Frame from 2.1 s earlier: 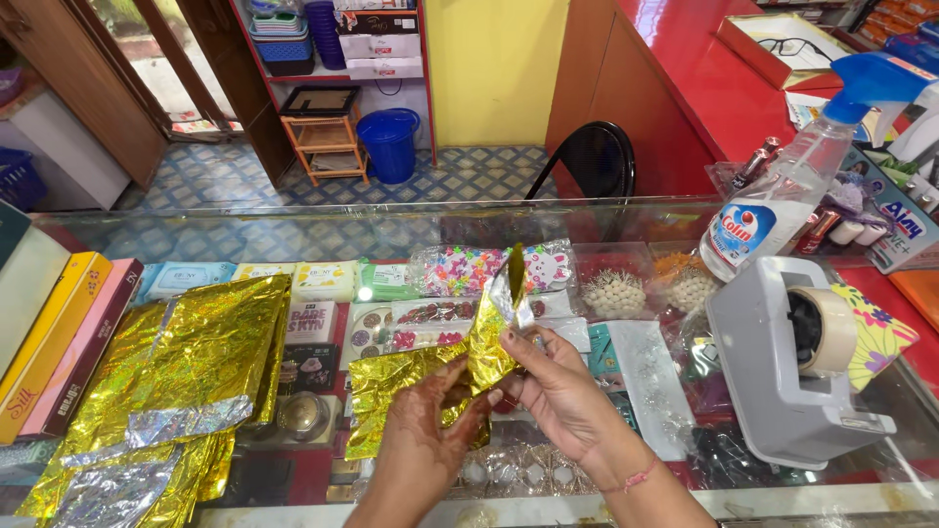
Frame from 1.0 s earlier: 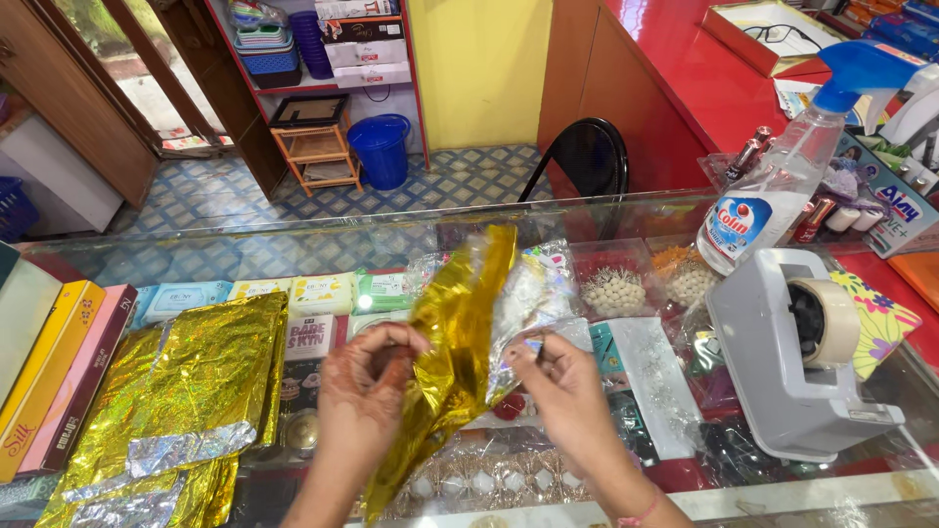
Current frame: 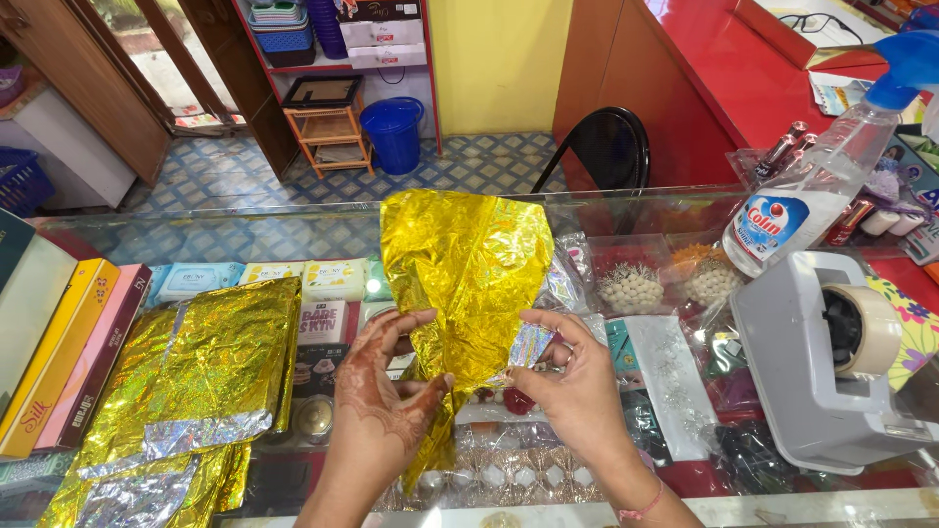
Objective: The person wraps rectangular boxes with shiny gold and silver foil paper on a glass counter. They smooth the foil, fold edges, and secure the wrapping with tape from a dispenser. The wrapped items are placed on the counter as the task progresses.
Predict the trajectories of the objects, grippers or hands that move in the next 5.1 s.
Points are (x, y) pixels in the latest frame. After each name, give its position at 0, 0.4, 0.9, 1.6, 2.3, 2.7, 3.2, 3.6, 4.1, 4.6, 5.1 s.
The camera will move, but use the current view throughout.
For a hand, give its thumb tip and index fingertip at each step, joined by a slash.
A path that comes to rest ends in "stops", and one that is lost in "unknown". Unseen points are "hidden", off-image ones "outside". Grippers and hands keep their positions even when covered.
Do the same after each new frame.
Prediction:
gold and silver foil sheet: (464, 293) (456, 283) (450, 309) (442, 318) (451, 363) (423, 369) (432, 360) (452, 371) (419, 372) (429, 365) (433, 372)
left hand: (450, 380)/(436, 310) (412, 367)/(393, 300) (372, 364)/(356, 314) (375, 401)/(366, 337) (428, 381)/(393, 332) (510, 412)/(492, 366) (480, 411)/(490, 379) (421, 378)/(435, 341) (230, 346)/(211, 322) (224, 402)/(195, 341) (435, 386)/(390, 327)
right hand: (514, 372)/(522, 314) (537, 362)/(546, 300) (546, 376)/(543, 323) (543, 394)/(539, 327) (548, 406)/(540, 332) (514, 416)/(513, 339) (532, 418)/(520, 333) (547, 406)/(532, 324) (613, 392)/(595, 318) (633, 377)/(624, 306) (548, 394)/(576, 328)

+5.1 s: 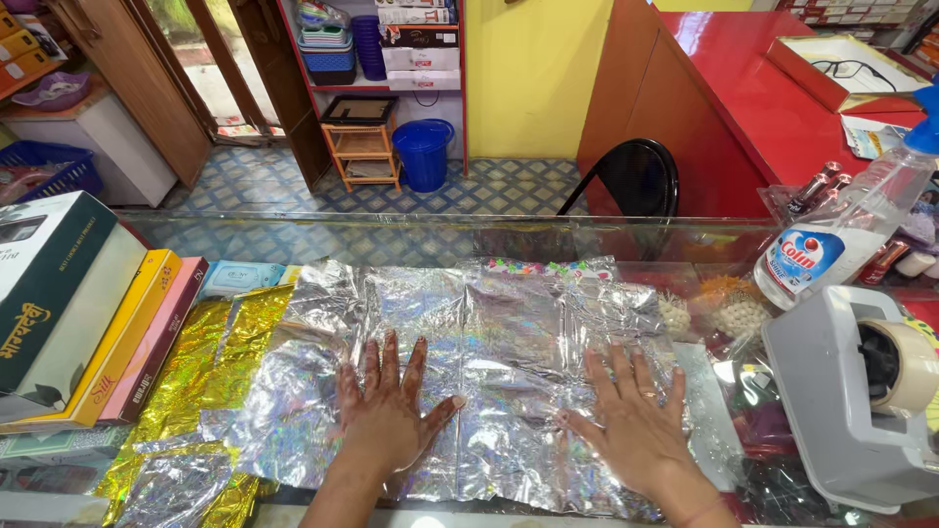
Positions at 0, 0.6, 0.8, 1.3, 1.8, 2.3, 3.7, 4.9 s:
gold and silver foil sheet: (462, 381) (470, 402) (490, 398) (525, 377) (526, 388) (528, 400) (429, 379) (429, 379)
grey tape dispenser: (858, 396) (858, 396) (858, 396) (849, 391) (810, 379) (798, 380) hidden (784, 372)
white and green bangles box: (51, 293) (51, 293) (51, 293) (51, 293) (51, 293) (51, 293) (51, 293) (324, 282)
left hand: (457, 397)/(416, 337) (627, 436)/(603, 350) (678, 461)/(654, 374) (721, 482)/(689, 385) (728, 477)/(688, 343) (726, 466)/(675, 332) (42, 382)/outside (275, 390)/(148, 327)
right hand: (567, 412)/(597, 350) (643, 410)/(654, 368) (764, 429)/(847, 409) (819, 451)/(915, 441) (814, 433)/(880, 408) (786, 439)/(895, 421) (31, 437)/(47, 334) (276, 319)/(352, 263)

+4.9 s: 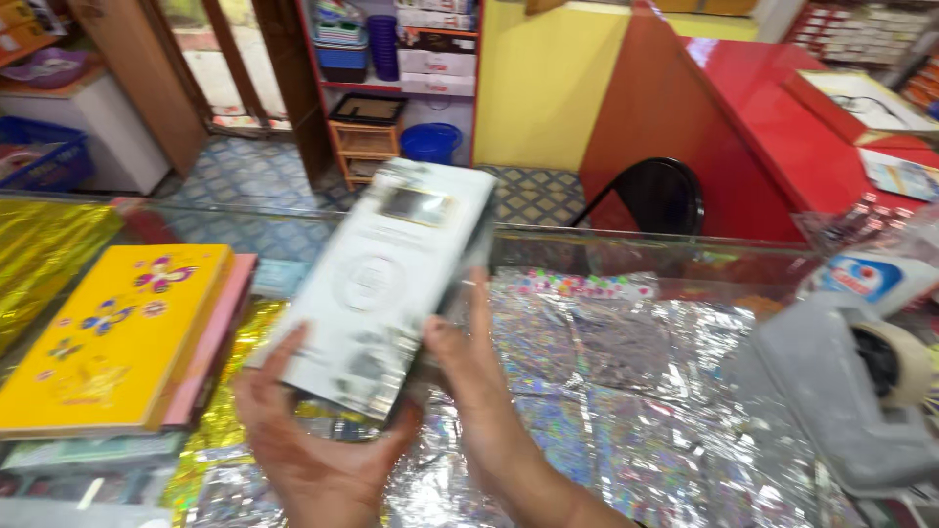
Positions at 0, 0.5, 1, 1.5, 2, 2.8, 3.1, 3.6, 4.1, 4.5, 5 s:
white and green bangles box: (384, 286) (646, 366) (653, 355) (642, 364) (679, 358) (670, 376) (689, 375) (677, 367) (666, 372) (667, 375) (668, 380)
left hand: (410, 397)/(300, 329) (674, 504)/(582, 389) (591, 411)/(594, 377) (661, 453)/(591, 367) (614, 447)/(621, 305) (612, 446)/(622, 320) (692, 472)/(643, 344) (688, 459)/(630, 365) (625, 407)/(612, 370) (637, 415)/(605, 371) (634, 430)/(602, 374)
right hand: (438, 325)/(474, 270) (676, 351)/(638, 355) (685, 339)/(650, 346) (684, 363)/(705, 338) (708, 384)/(751, 391) (740, 385)/(756, 381) (694, 373)/(703, 367) (710, 350)/(672, 360) (705, 358)/(671, 364) (704, 360)/(668, 362) (701, 365)/(663, 367)

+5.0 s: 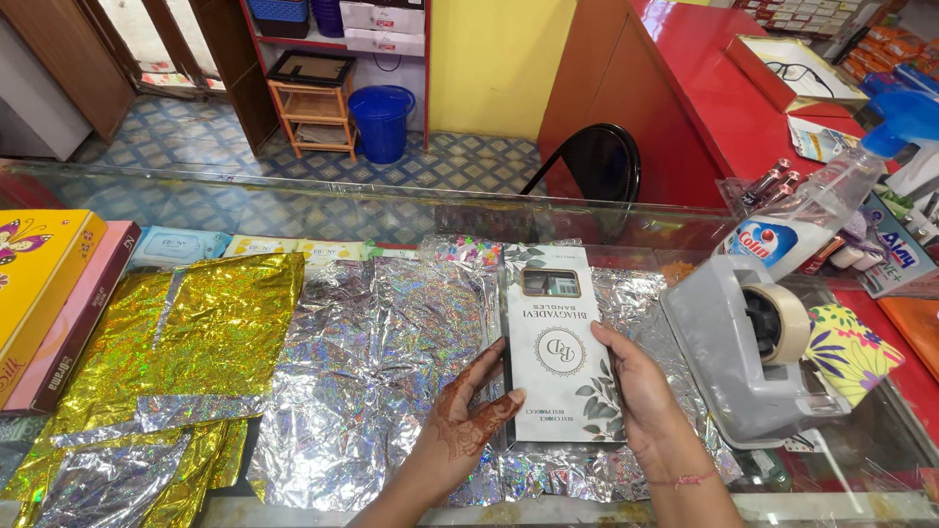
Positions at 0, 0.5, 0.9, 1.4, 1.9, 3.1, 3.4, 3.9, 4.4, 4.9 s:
gold and silver foil sheet: (455, 359) (455, 359) (455, 359) (455, 359) (457, 377) (593, 304) (550, 308) (569, 333) stops
long gold and silver foil sheet: (225, 334) (225, 334) (225, 334) (225, 334) (225, 334) (225, 334) (225, 334) (212, 325) (165, 323) (121, 281)
white and green bangles box: (560, 346) (558, 345) (558, 342) (554, 330) (598, 329) (703, 350) (664, 350) (460, 327) (364, 351) (349, 323)
left hand: (518, 397)/(499, 342) (520, 395)/(498, 345) (518, 389)/(499, 353) (446, 378)/(421, 342) (376, 373)/(333, 298) (591, 380)/(571, 312) (580, 386)/(549, 321) (330, 399)/(277, 320) outside/(8, 331) outside/(14, 314)
right hand: (598, 330)/(567, 333) (595, 330)/(570, 324) (592, 330)/(563, 339) (592, 319)/(568, 314) (640, 328)/(611, 323) (753, 346)/(720, 324) (708, 344)/(680, 323) (496, 314)/(479, 297) (384, 338)/(386, 310) (321, 335)/(387, 209)

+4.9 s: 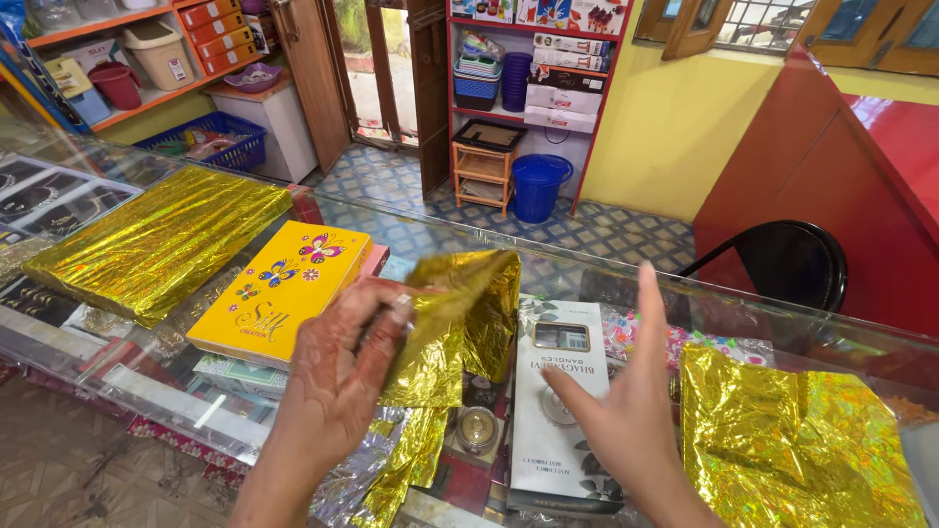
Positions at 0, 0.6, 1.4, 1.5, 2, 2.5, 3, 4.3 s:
gold and silver foil sheet: (789, 443) (789, 443) (899, 493) (861, 485) (850, 476) (836, 471) (873, 460) (465, 340)
long gold and silver foil sheet: (462, 301) (683, 328) (737, 424) (695, 410) (648, 429) stops
left hand: (397, 312)/(400, 308) (469, 330)/(476, 301) (682, 479)/(718, 415) (670, 476)/(696, 396) outside/(814, 510) outside (804, 517)/(825, 496) (414, 405)/(457, 372)
right hand: (554, 377)/(645, 283) (690, 302)/(687, 282) (850, 470)/(856, 445) (831, 494)/(861, 461) outside outside outside (579, 318)/(541, 312)

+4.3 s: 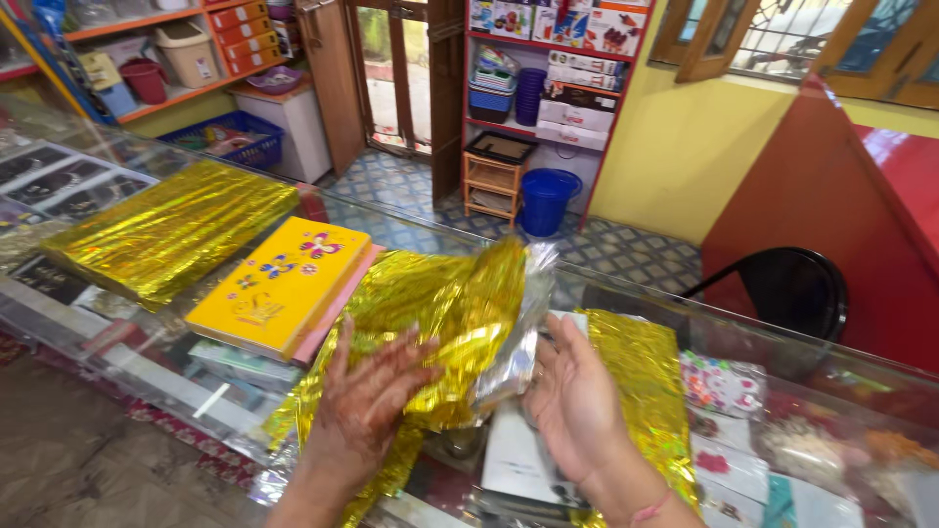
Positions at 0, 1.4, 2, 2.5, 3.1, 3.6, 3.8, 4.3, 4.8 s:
gold and silver foil sheet: (440, 330) (367, 340) (419, 349) (474, 364) stops
white and green bangles box: (521, 447) (521, 447) (521, 447) (537, 366) (526, 366) (432, 299) (400, 291) (374, 299) (365, 289)
yellow butterfly Silk box: (282, 285) (224, 269) (327, 300) (421, 306) stops
left hand: (399, 395)/(439, 364) (260, 332)/(200, 295) (375, 394)/(307, 324) (457, 403)/(417, 327) (520, 401)/(502, 338) (414, 328)/(402, 269) (390, 314)/(379, 269) (383, 340)/(350, 272) (382, 326)/(366, 276)
right hand: (561, 320)/(528, 314) (328, 414)/(354, 377) (366, 441)/(392, 404) (483, 413)/(483, 369) (539, 410)/(570, 371) (448, 355)/(502, 315) (409, 332)/(463, 306) (411, 343)/(451, 337) (387, 355)/(410, 339)

